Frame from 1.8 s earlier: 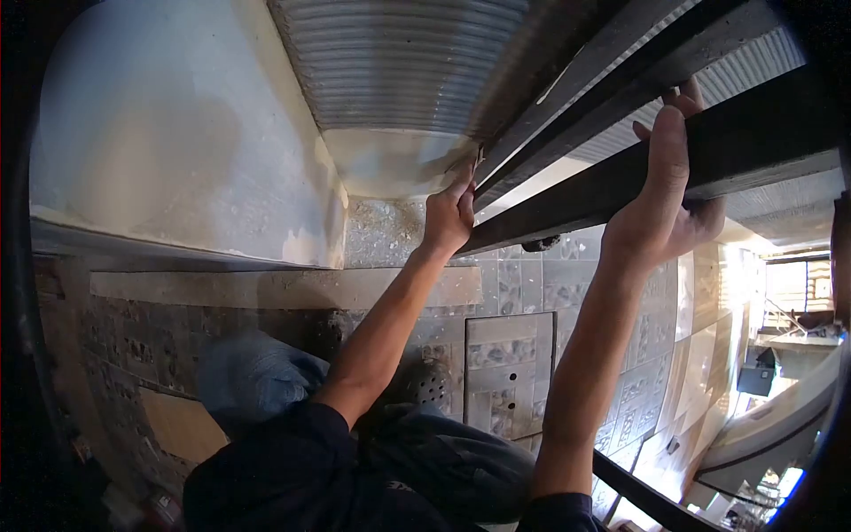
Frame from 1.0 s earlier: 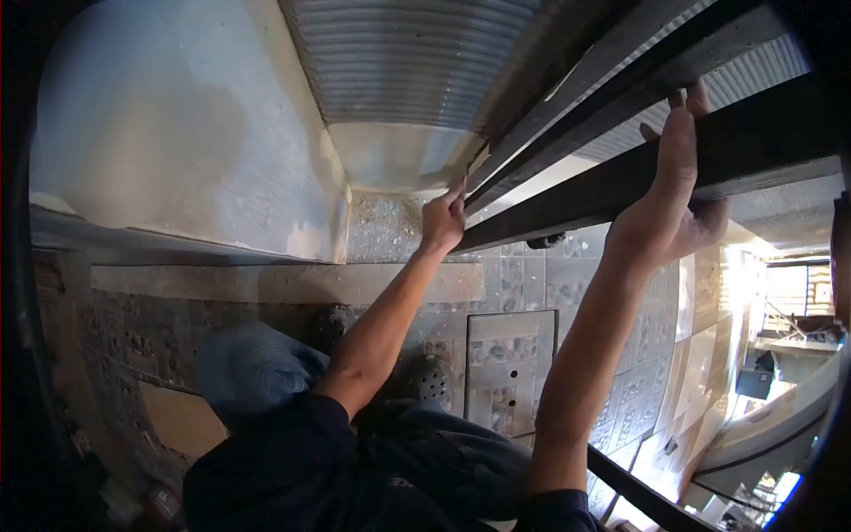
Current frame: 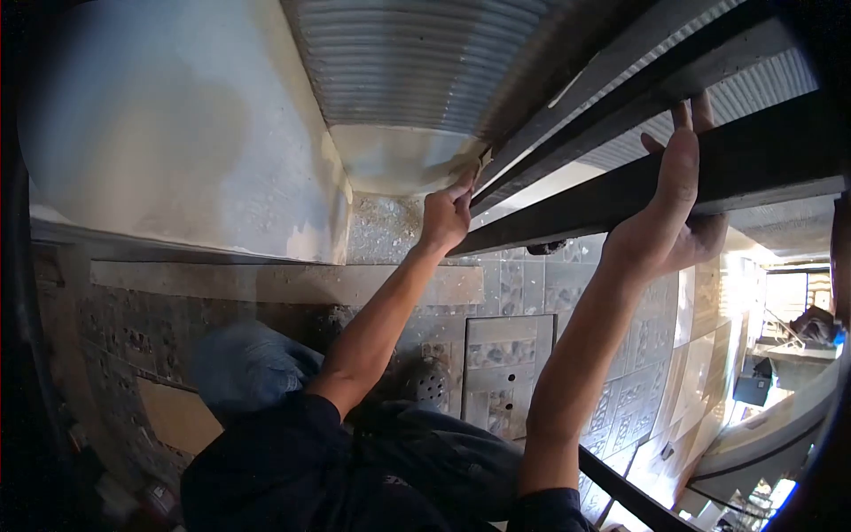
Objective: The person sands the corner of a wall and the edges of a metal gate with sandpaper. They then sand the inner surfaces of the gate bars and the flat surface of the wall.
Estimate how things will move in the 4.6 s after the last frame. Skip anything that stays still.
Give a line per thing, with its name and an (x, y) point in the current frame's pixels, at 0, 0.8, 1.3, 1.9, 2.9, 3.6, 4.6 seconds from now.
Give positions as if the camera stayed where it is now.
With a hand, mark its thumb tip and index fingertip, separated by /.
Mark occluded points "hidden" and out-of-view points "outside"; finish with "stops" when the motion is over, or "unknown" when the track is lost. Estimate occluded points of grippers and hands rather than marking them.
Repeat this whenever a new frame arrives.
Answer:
folded reddish-brown sandpaper: (481, 162) (463, 191) (481, 164) (455, 211) (618, 356) (672, 319) (537, 184)
left hand: (468, 190)/(476, 167) (464, 203)/(468, 184) (465, 196)/(474, 168) (453, 226)/(455, 219) (643, 321)/(627, 322) (696, 352)/(677, 309) (666, 166)/(651, 110)
right hand: (682, 131)/(701, 104) (690, 134)/(700, 108) (684, 140)/(700, 109) (667, 131)/(700, 112) (646, 387)/(646, 314) (647, 370)/(644, 362) (541, 182)/(529, 182)

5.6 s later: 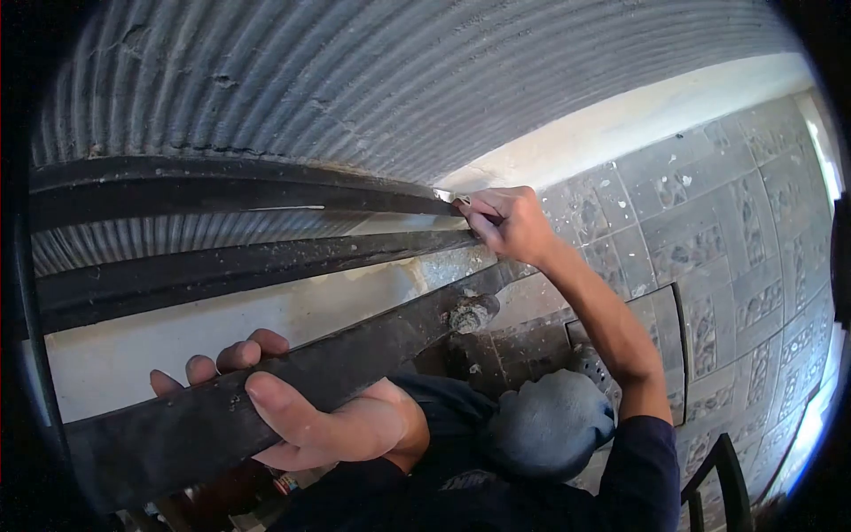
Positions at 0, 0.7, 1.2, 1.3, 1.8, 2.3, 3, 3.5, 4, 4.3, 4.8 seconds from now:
folded reddish-brown sandpaper: (473, 211) (472, 206) (460, 210) (470, 214) (463, 215) (481, 225) (472, 212) (472, 216) (451, 210) (452, 224) (509, 208)
left hand: (241, 377)/(166, 377) (234, 408)/(174, 388) (238, 401)/(172, 395) (231, 403)/(166, 391) (237, 411)/(175, 381) (226, 404)/(159, 389) (225, 411)/(178, 365) (284, 382)/(211, 357) (256, 400)/(186, 368) (258, 394)/(187, 371) (229, 403)/(169, 377)
right hand: (475, 215)/(464, 203) (496, 212)/(469, 194) (469, 212)/(457, 191) (478, 215)/(463, 192) (483, 222)/(461, 196) (488, 225)/(470, 203) (488, 221)/(466, 195) (490, 223)/(469, 196) (470, 220)/(460, 197) (472, 230)/(451, 214) (498, 208)/(502, 197)

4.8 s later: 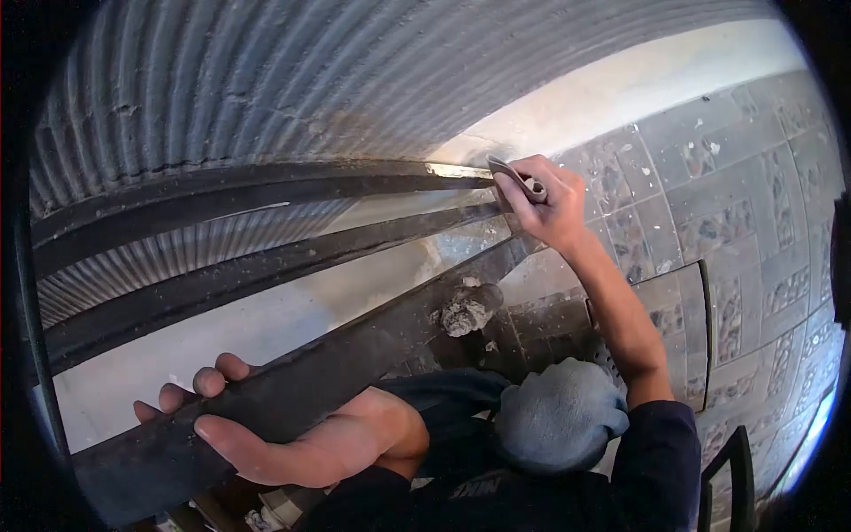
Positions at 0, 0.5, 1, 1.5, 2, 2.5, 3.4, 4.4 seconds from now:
folded reddish-brown sandpaper: (516, 180) (502, 202) (496, 190) (494, 192) (491, 191) (480, 189) (460, 196) (468, 193)
left hand: (194, 431)/(151, 401) (198, 412)/(174, 384) (197, 423)/(157, 384) (217, 434)/(151, 399) (195, 413)/(157, 380) (187, 429)/(149, 385) (221, 427)/(158, 395) (195, 421)/(173, 369)
right hand: (503, 180)/(507, 167) (511, 209)/(497, 193) (497, 191)/(491, 174) (499, 197)/(481, 174) (504, 196)/(487, 174) (489, 190)/(468, 169) (473, 204)/(446, 179) (480, 204)/(453, 178)

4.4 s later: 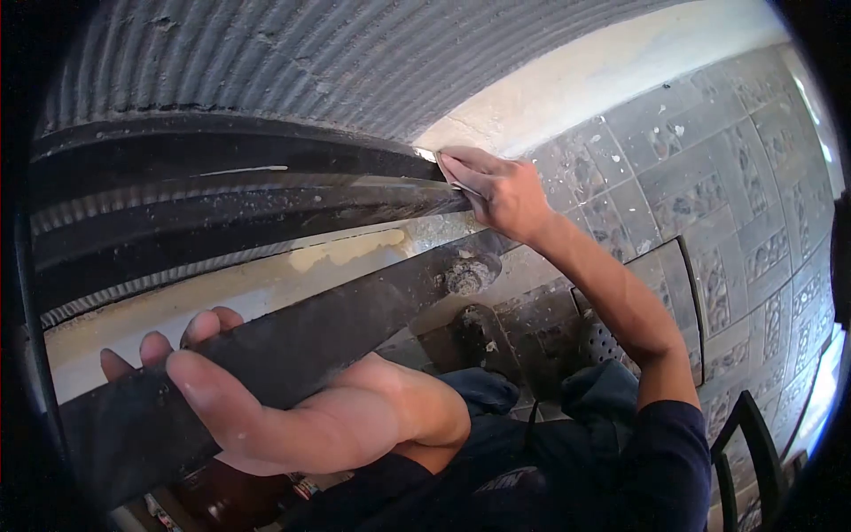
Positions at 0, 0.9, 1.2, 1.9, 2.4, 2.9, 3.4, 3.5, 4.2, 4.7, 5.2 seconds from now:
folded reddish-brown sandpaper: (453, 177) (456, 188) (497, 173) (476, 179) (480, 188) (469, 178) (432, 193) (419, 182) (453, 509) hidden hidden
left hand: (172, 388)/(150, 328) (174, 373)/(132, 340) (176, 366)/(150, 318) (178, 397)/(131, 348) (203, 414)/(142, 359) (180, 399)/(131, 383) (182, 380)/(130, 356) (184, 380)/(131, 362) unknown
right hand: (465, 188)/(439, 162) (474, 194)/(446, 170) (499, 168)/(488, 150) (486, 184)/(469, 163) (493, 193)/(476, 172) (479, 182)/(459, 159) (441, 194)/(419, 175) (435, 187)/(417, 169) unknown

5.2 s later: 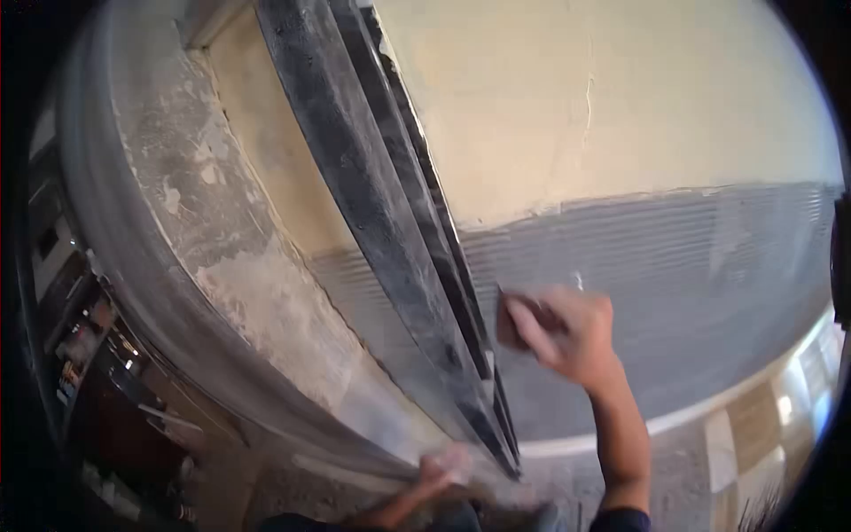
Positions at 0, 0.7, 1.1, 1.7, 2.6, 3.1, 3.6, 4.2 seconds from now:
folded reddish-brown sandpaper: (516, 321) (464, 173) (404, 96) (410, 53) (388, 4) (396, 29) (397, 49) (392, 38)
left hand: (461, 461)/(460, 452) (463, 345)/(445, 345) (462, 351)/(444, 350) (466, 342)/(446, 347) stops
right hand: (516, 313)/(519, 300) (454, 165)/(456, 161) (396, 69)/(408, 82) outside outside (372, 3)/outside (374, 14)/(378, 12) (369, 4)/(372, 4)

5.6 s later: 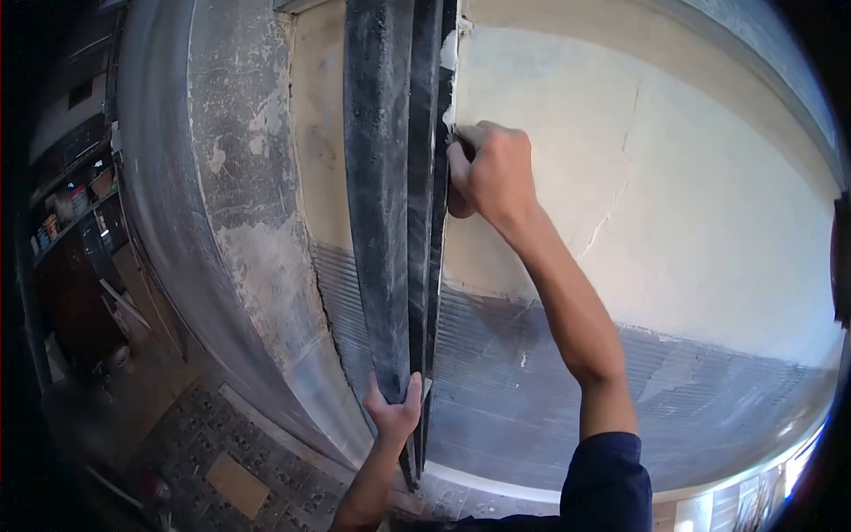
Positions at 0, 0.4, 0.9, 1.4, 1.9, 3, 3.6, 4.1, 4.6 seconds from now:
folded reddish-brown sandpaper: (460, 176) (461, 206) (456, 457) (479, 433) (472, 255) (441, 270) (444, 265) (440, 475) (367, 488)
left hand: (416, 375)/(397, 368) (412, 378)/(395, 369) (408, 378)/(394, 372) (409, 369)/(382, 361) (405, 358)/(385, 361) (414, 360)/(388, 358) (413, 361)/(384, 358) (414, 370)/(385, 359) (366, 458)/(383, 458)
right hand: (456, 134)/(459, 133) (455, 190)/(452, 178) (451, 437)/(448, 434) (476, 416)/(473, 413) (473, 255)/(472, 261) (446, 233)/(448, 229) (441, 253)/(442, 245) (442, 459)/(448, 457) (359, 471)/(363, 467)

